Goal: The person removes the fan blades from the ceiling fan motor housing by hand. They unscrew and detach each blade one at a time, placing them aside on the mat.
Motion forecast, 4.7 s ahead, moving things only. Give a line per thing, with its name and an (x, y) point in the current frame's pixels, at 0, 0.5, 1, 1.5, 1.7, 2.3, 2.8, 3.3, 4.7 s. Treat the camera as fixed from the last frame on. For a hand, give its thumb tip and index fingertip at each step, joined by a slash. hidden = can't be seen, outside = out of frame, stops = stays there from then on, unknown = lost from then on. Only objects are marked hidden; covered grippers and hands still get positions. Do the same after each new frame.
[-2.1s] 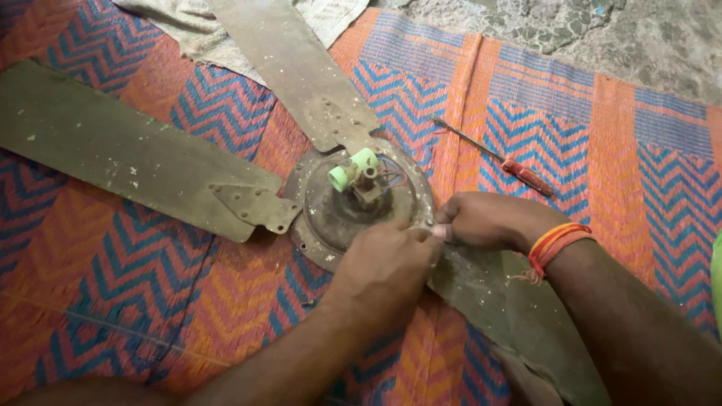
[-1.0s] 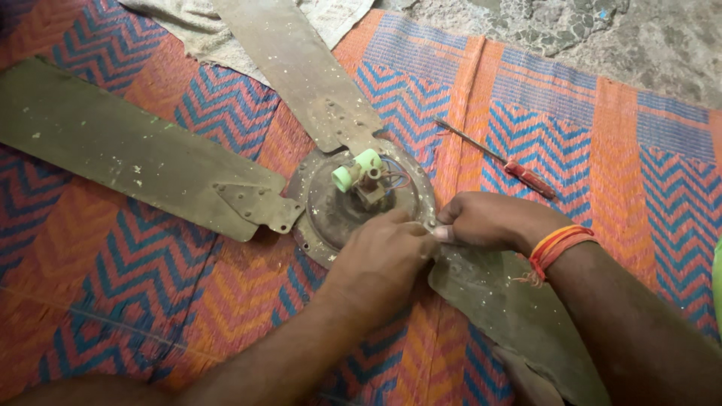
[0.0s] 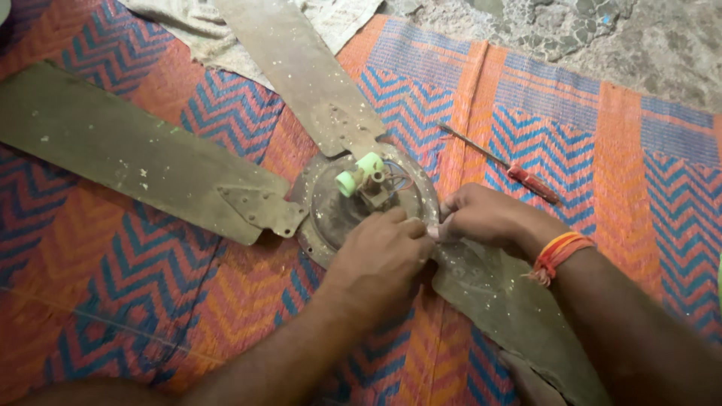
round ceiling fan motor housing: (364, 209) (366, 208) (361, 207) (352, 197) (352, 197) (352, 197) (359, 204) stops
olive metal fan blade: (521, 321) (520, 308) (515, 309) (529, 300) (529, 300) (529, 300) (518, 303) (516, 303) (506, 306)
left hand: (420, 268)/(428, 254) (423, 261)/(430, 246) (424, 270)/(434, 235) (440, 228)/(437, 221) (436, 213)/(427, 207) (437, 213)/(433, 205) (423, 259)/(411, 252) (404, 275)/(406, 272) (398, 286)/(388, 280)
right hand: (433, 233)/(435, 238) (436, 220)/(431, 219) (444, 223)/(441, 224) (445, 227)/(450, 211) (438, 198)/(435, 198) (434, 193)/(425, 190) (448, 229)/(443, 216) (447, 235)/(436, 229) (449, 245)/(446, 241)

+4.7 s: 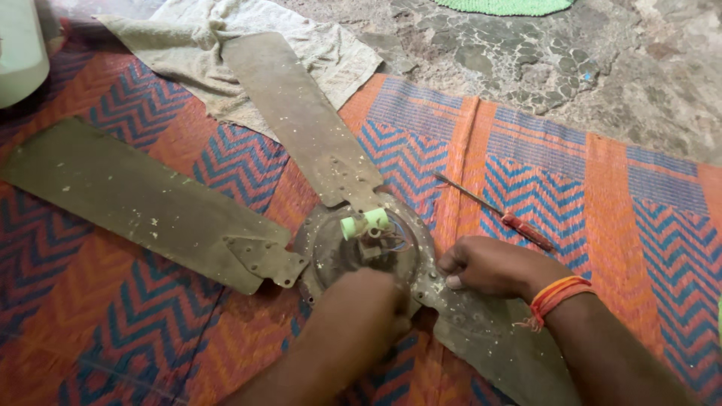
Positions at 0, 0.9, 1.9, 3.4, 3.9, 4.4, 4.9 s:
olive metal fan blade: (510, 350) (511, 350) (512, 355) (512, 363) (517, 364) (515, 360) (510, 358)
left hand: (401, 329)/(391, 323) (383, 307)/(381, 306) (413, 313)/(404, 304) (424, 324)/(419, 306) (428, 319)/(430, 311) (431, 315)/(429, 302) (424, 320)/(431, 313)

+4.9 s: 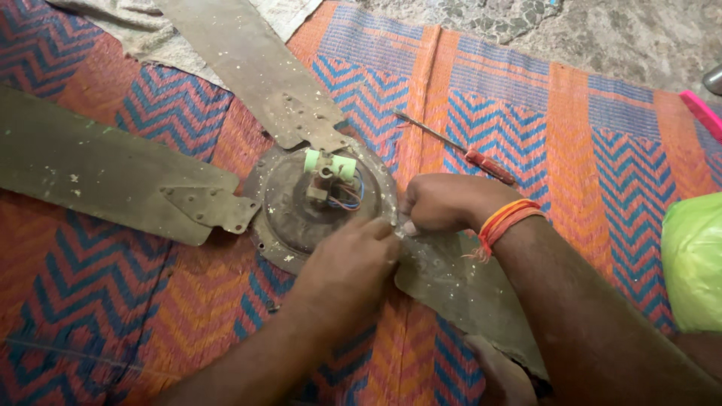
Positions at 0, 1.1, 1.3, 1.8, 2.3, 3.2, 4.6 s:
right hand: (412, 230)/(412, 228) (363, 169)/(351, 162) (362, 170)/(349, 158) (367, 177)/(363, 172) (399, 221)/(399, 219) (397, 218)/(401, 213) (399, 222)/(407, 218)

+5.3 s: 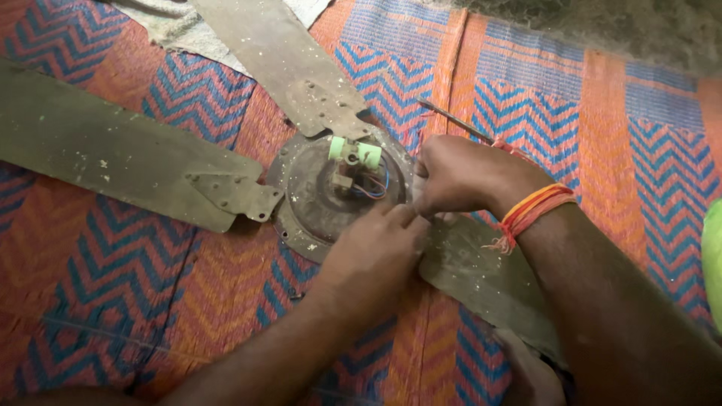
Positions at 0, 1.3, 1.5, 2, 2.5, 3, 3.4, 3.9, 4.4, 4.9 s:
right hand: (430, 208)/(432, 205) (408, 200)/(433, 204) (431, 212)/(442, 209) (416, 197)/(440, 206) (422, 207)/(434, 207) (414, 198)/(436, 206) (417, 208)/(436, 209) (417, 207)/(436, 211) (427, 207)/(437, 216) (435, 206)/(439, 209)

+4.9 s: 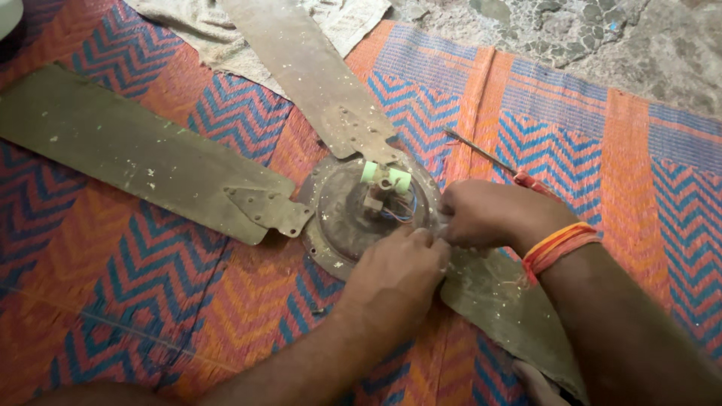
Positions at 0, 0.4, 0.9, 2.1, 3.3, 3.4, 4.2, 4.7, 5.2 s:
round ceiling fan motor housing: (372, 214) (373, 215) (375, 216) (384, 232) (387, 238) (386, 238) (372, 243) (334, 242) (334, 242)
olive metal fan blade: (517, 318) (517, 320) (515, 321) (523, 328) (529, 338) (529, 337) (529, 346) (516, 313) (516, 313)
olive metal fan blade: (147, 157) (147, 157) (147, 157) (147, 157) (147, 157) (147, 157) (132, 165) (133, 168) (126, 158)
left hand: (424, 273)/(432, 265) (425, 276)/(435, 264) (429, 277)/(434, 271) (352, 235)/(348, 187) (314, 225)/(301, 171) (325, 252)/(320, 178) (315, 244)/(321, 195) (308, 242)/(306, 220) (290, 215)/(287, 208)
right hand: (461, 232)/(464, 235) (439, 229)/(464, 241) (447, 238)/(457, 237) (438, 231)/(458, 242) (458, 233)/(459, 224) (459, 232)/(460, 228) (424, 246)/(444, 238) (359, 289)/(365, 277) (331, 334)/(305, 307)

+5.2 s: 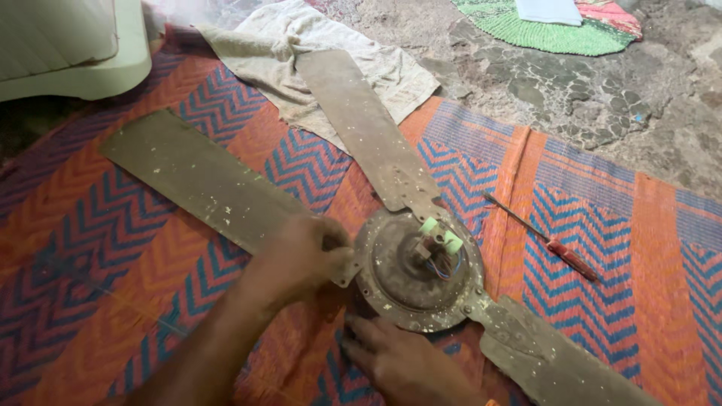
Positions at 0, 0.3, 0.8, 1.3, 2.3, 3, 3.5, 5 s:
small dark screw: hidden hidden hidden (374, 268) (376, 237) (379, 242) (379, 238) hidden
left hand: (347, 254)/(343, 248) (355, 255)/(354, 254) (356, 255)/(355, 260) (372, 260)/(379, 260) (369, 229)/(380, 234) (370, 232)/(383, 233) (367, 230)/(385, 229) (332, 298)/(344, 240)
right hand: (372, 371)/(350, 341) (366, 375)/(365, 364) (370, 372)/(359, 358) (378, 285)/(385, 277) (388, 245)/(381, 235) (387, 250)/(387, 244) (387, 245)/(384, 238) (388, 260)/(396, 252)

